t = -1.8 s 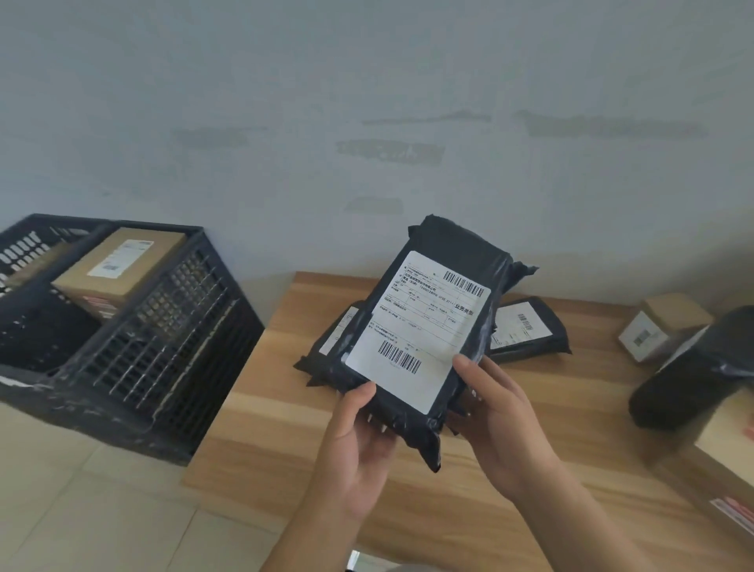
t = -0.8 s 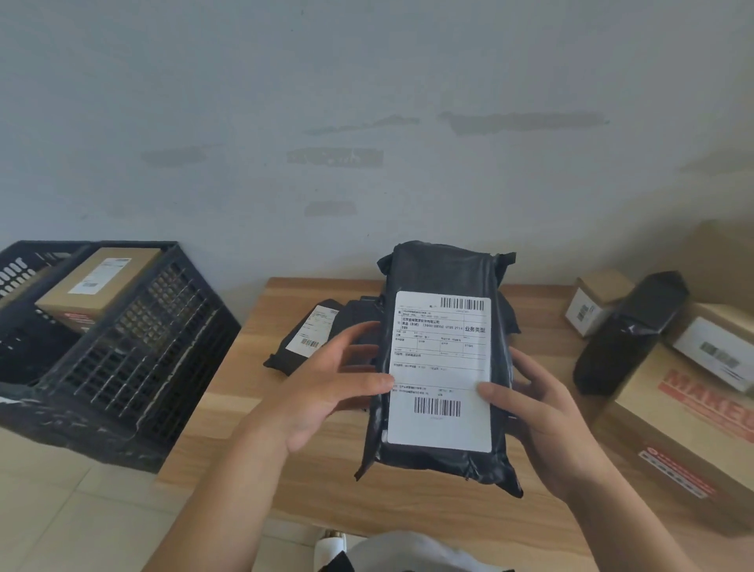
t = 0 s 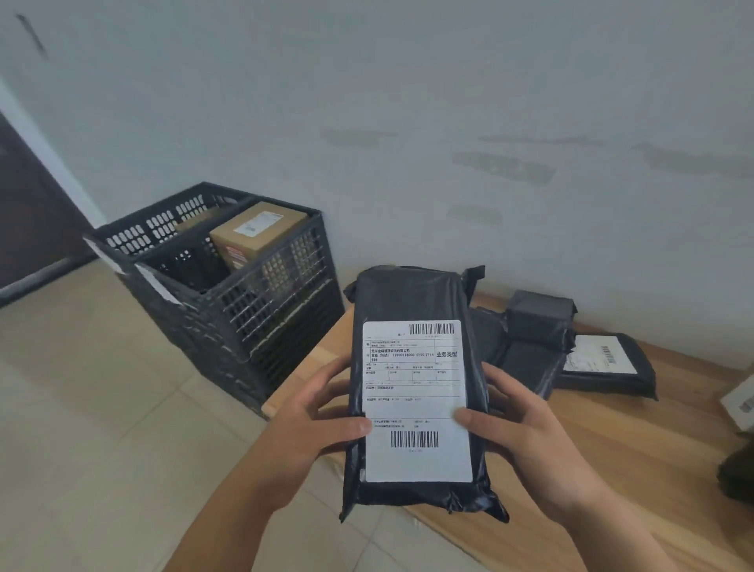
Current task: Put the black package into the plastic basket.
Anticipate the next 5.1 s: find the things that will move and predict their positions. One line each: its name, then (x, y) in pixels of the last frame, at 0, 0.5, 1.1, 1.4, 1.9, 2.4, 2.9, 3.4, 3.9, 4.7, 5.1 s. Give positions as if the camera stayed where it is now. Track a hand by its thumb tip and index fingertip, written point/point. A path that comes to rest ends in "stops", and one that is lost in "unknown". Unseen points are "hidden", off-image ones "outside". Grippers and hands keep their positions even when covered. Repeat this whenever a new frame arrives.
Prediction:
black package with white label: (413, 389) (110, 435) outside outside outside (3, 239) (106, 215) (157, 254) (166, 268) (161, 259) (161, 259)
left hand: (376, 421)/(363, 354) (66, 490)/(76, 423) outside outside outside outside (60, 206)/(68, 205) (136, 222)/(141, 223) (138, 229)/(141, 230) (105, 207)/(115, 200) (45, 217)/(68, 215)
right hand: (455, 415)/(454, 362) (143, 446)/(159, 398) (44, 406)/(62, 370) (22, 330)/(46, 312) (16, 290)/(34, 280) (17, 242)/(37, 246) (121, 215)/(124, 218) (161, 259)/(165, 265) (169, 272)/(180, 279) (139, 224)/(147, 228) (61, 230)/(65, 226)

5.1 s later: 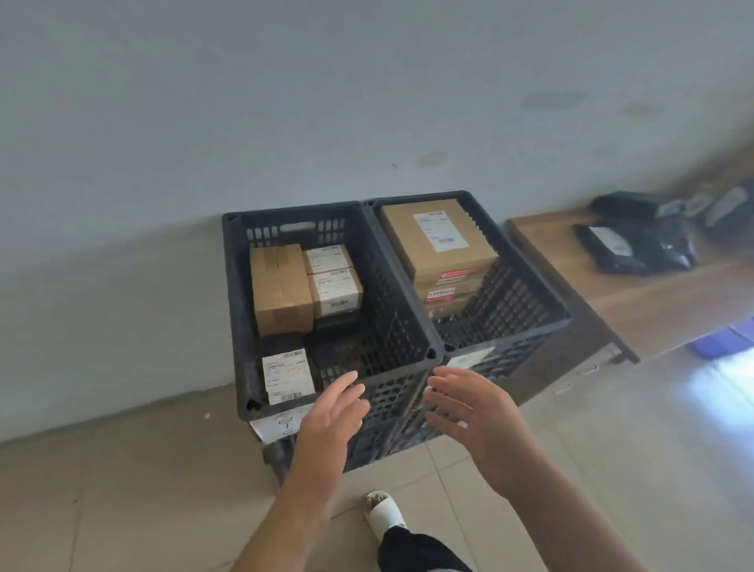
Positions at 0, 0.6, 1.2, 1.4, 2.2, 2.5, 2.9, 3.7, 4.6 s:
black package with white label: (610, 246) (610, 246) (610, 246) (610, 246) (616, 245) (617, 245) (634, 257) outside outside
left hand: (370, 398)/(363, 368) (630, 392)/(637, 374) (683, 338)/(688, 331) (678, 302)/(679, 296) (621, 255)/(599, 261) (620, 260)/(612, 261) (639, 269)/(620, 272) outside/(739, 213) outside
right hand: (441, 383)/(430, 375) (715, 409)/(703, 394) outside outside (727, 280)/(718, 277) (698, 262)/(690, 264) (687, 260)/(679, 264) outside outside

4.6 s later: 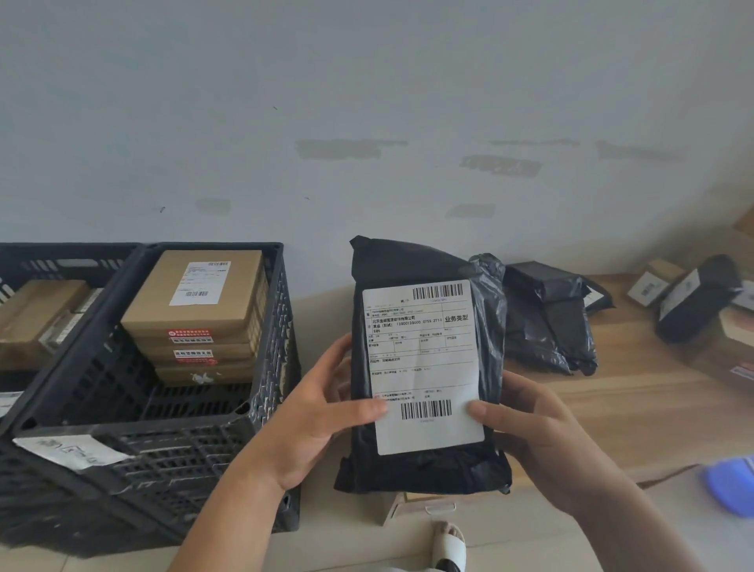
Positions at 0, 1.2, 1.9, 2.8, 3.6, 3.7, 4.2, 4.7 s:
black package with white label: (425, 366) (435, 398) outside outside outside outside outside (34, 411)
left hand: (390, 408)/(383, 339) (433, 470)/(378, 395) outside outside outside outside outside outside
right hand: (470, 410)/(449, 373) (485, 424)/(456, 346) outside/(392, 524) outside/(1, 538) outside outside outside/(35, 331) (17, 399)/(70, 400)

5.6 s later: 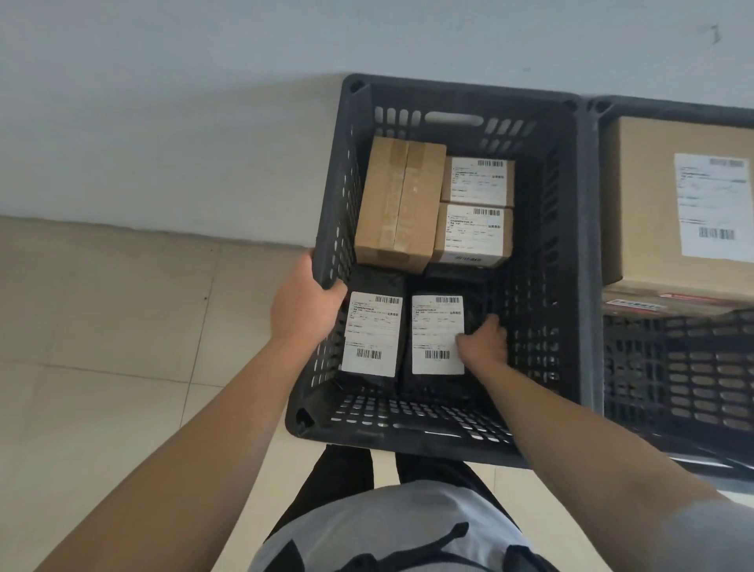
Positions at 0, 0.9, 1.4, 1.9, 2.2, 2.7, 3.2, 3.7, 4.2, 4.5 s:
black package with white label: (441, 336) (441, 332) (441, 343) (436, 354) (436, 354) hidden hidden hidden hidden hidden
left hand: (340, 278)/(326, 265) (334, 278)/(318, 250) (340, 280)/(319, 250) (406, 335)/(399, 277) (573, 510)/(607, 493) outside outside outside outside outside
right hand: (462, 338)/(487, 318) (412, 337)/(421, 304) (433, 308)/(440, 288) (537, 492)/(528, 471) outside outside outside outside outside outside

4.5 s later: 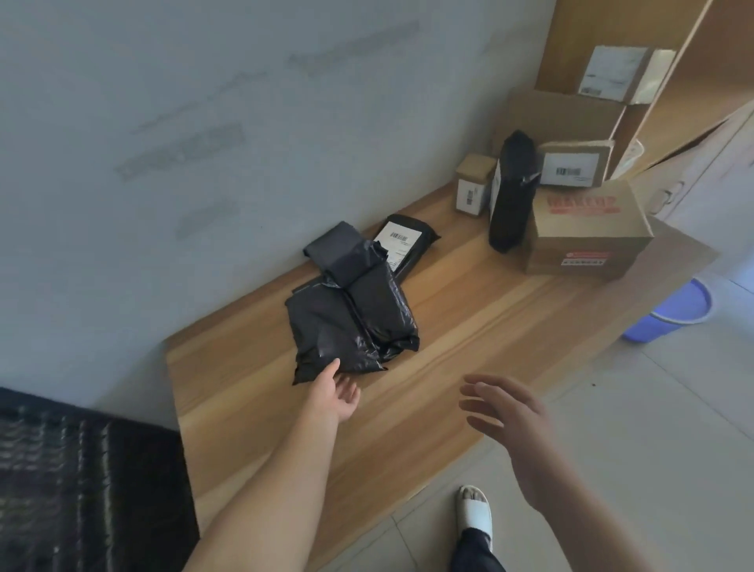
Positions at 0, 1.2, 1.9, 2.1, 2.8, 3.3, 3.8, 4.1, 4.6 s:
glossy black package with white label: (331, 333) (258, 377) (250, 398) (280, 381) (207, 475) (173, 502) (246, 451) (271, 490) outside
left hand: (344, 358)/(350, 371) (13, 455)/(18, 445) (17, 456)/(55, 418) (122, 507)/(177, 459) (98, 535)/(96, 491) (10, 571)/(4, 513) (165, 560)/(139, 496) outside/(180, 559) outside
right hand: (477, 387)/(461, 382) (257, 406)/(259, 392) (214, 459)/(230, 435) (242, 426)/(239, 419) (170, 503)/(172, 419) (143, 530)/(97, 524) (230, 463)/(214, 440) (281, 487)/(248, 452) outside/(229, 560)

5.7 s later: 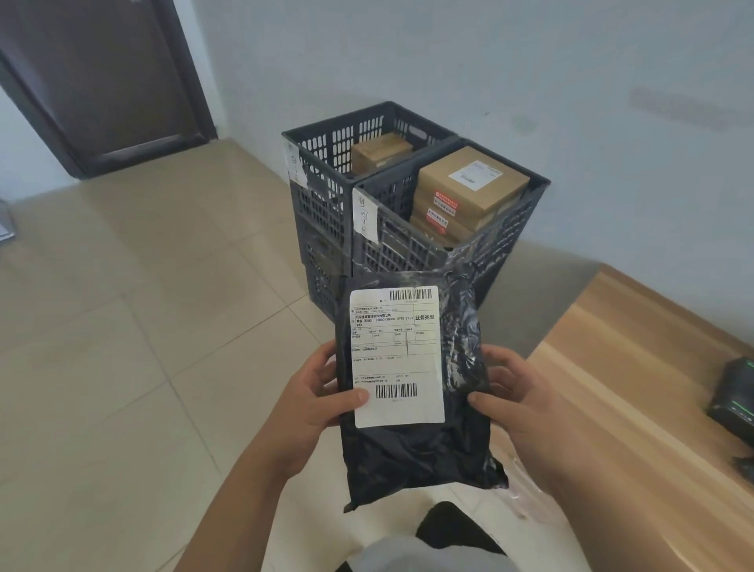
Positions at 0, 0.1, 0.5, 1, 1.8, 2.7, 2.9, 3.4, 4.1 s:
glossy black package with white label: (412, 383) (398, 371) (336, 264) (291, 194) (304, 130) (338, 178) stops
left hand: (370, 392)/(362, 343) (356, 379)/(348, 334) (302, 272)/(295, 241) (261, 195)/(252, 180) (288, 122)/(297, 113) (326, 139)/(323, 132) stops
right hand: (469, 401)/(462, 359) (453, 385)/(446, 343) (376, 273)/(371, 234) (327, 204)/(320, 176) (313, 126)/(320, 133) (339, 177)/(343, 185) (339, 179)/(339, 189) (342, 176)/(361, 178) (320, 173)/(342, 172)

